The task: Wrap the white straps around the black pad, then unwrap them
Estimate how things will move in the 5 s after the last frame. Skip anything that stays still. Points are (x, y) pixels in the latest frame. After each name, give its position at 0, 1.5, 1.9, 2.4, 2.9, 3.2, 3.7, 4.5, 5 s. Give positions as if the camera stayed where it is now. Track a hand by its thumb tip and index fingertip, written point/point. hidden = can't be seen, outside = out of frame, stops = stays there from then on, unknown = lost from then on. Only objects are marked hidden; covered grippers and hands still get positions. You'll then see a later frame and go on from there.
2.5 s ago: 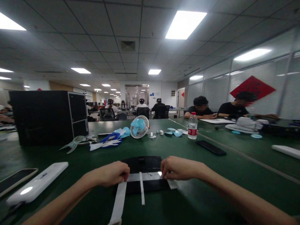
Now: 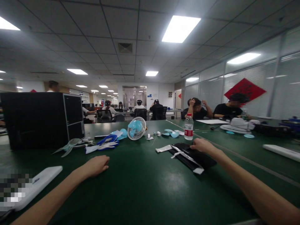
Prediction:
black rectangular pad: (193, 157) (186, 158) (186, 158) (186, 158) (190, 156) (188, 159) (151, 171) (137, 174) (137, 174)
silver strip with white straps: (181, 154) (165, 130) (163, 137) (164, 140) (164, 140) (164, 140) (164, 140) (162, 139) (164, 136)
left hand: (107, 167)/(106, 167) (107, 167)/(107, 166) (107, 167)/(107, 166) (107, 167)/(107, 166) (107, 167)/(108, 166) (107, 167)/(108, 166) (113, 164)/(112, 162) (124, 172)/(123, 158) (123, 172)/(122, 159)
right hand: (191, 147)/(195, 149) (180, 134)/(182, 137) (168, 138)/(167, 139) (176, 142)/(175, 141) (191, 150)/(190, 147) (190, 152)/(190, 150) (150, 160)/(149, 159) (169, 143)/(169, 143) (173, 137)/(172, 139)

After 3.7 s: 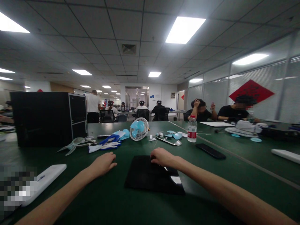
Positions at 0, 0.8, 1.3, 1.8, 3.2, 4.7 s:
black rectangular pad: (154, 173) (139, 175) stops
silver strip with white straps: (167, 142) (165, 140) (167, 138) (163, 130) (140, 172) (138, 179)
left hand: (116, 164)/(115, 162) (126, 172)/(126, 159) (126, 173)/(125, 159) (125, 173)/(125, 160) (128, 170)/(122, 175) (127, 181)/(139, 183)
right hand: (153, 162)/(152, 160) (172, 145)/(172, 144) (177, 139)/(175, 141) (179, 132)/(177, 134) (162, 172)/(164, 174) (149, 181)/(146, 182)

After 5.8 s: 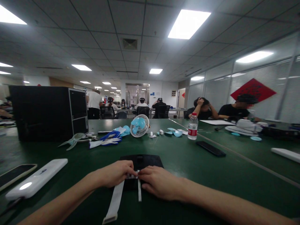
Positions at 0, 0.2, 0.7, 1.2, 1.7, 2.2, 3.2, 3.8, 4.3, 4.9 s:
black rectangular pad: (141, 169) (141, 169) (141, 169) (141, 169) (141, 169) (140, 169) (199, 156) stops
silver strip with white straps: (139, 174) (138, 175) (139, 175) (140, 174) (139, 174) (139, 174) (184, 152) (185, 154) (186, 155) (185, 150)
left hand: (129, 176)/(137, 180) (129, 177)/(139, 180) (126, 178)/(131, 180) (122, 177)/(124, 178) (121, 164)/(121, 166) (108, 160)/(108, 160) (109, 162)/(109, 160) stops
right hand: (143, 188)/(136, 180) (142, 190)/(135, 179) (152, 184)/(148, 180) (166, 178)/(163, 180) (158, 165)/(155, 163) (141, 162)/(139, 158) (194, 147)/(195, 148) (196, 149)/(203, 154) (202, 167)/(207, 167) (197, 155)/(202, 157)

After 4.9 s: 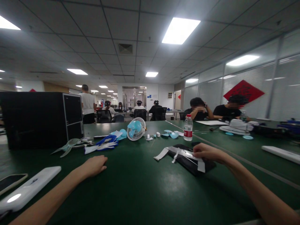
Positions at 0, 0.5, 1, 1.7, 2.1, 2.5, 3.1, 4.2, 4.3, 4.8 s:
black rectangular pad: (191, 157) (191, 157) (191, 157) (192, 158) (194, 163) (179, 171) (138, 173) (135, 170) stops
silver strip with white straps: (179, 151) (171, 128) (170, 133) (167, 140) (167, 140) (167, 140) (167, 140) (166, 140) (166, 140) (169, 132)
left hand: (105, 168)/(105, 165) (105, 168)/(105, 165) (105, 167)/(106, 165) (105, 168)/(106, 166) (105, 168)/(106, 165) (106, 168)/(106, 165) (122, 172)/(122, 159) (122, 169)/(122, 158) stops
right hand: (191, 156)/(196, 158) (179, 133)/(181, 136) unknown

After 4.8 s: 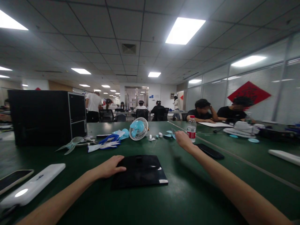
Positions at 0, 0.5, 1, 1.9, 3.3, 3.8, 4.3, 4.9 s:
silver strip with white straps: (173, 133) (147, 132) (134, 146) (137, 174) stops
left hand: (125, 168)/(124, 157) (123, 149)/(122, 143) (121, 144)/(122, 150) (126, 175)/(119, 180) (126, 177)/(136, 178) stops
right hand: (176, 136)/(175, 137) (167, 134)/(162, 133) (156, 146)/(151, 143) (158, 171)/(156, 171) (147, 176)/(143, 176) (140, 180)/(137, 180) unknown

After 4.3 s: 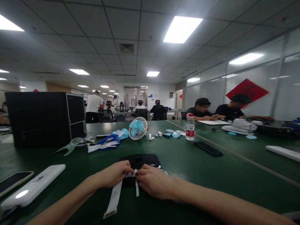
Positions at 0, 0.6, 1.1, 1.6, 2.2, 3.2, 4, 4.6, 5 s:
black rectangular pad: (139, 166) (139, 166) (139, 166) (139, 166) (139, 166) (139, 169) (192, 152) (192, 155) (192, 155)
silver strip with white straps: (135, 173) (135, 173) (136, 173) (137, 173) (137, 173) (137, 173) (180, 149) stops
left hand: (125, 175)/(135, 176) (124, 175)/(136, 176) (124, 176)/(131, 179) (121, 176)/(123, 178) (121, 176)/(122, 177) (110, 162)/(108, 163) (109, 165)/(108, 164) stops

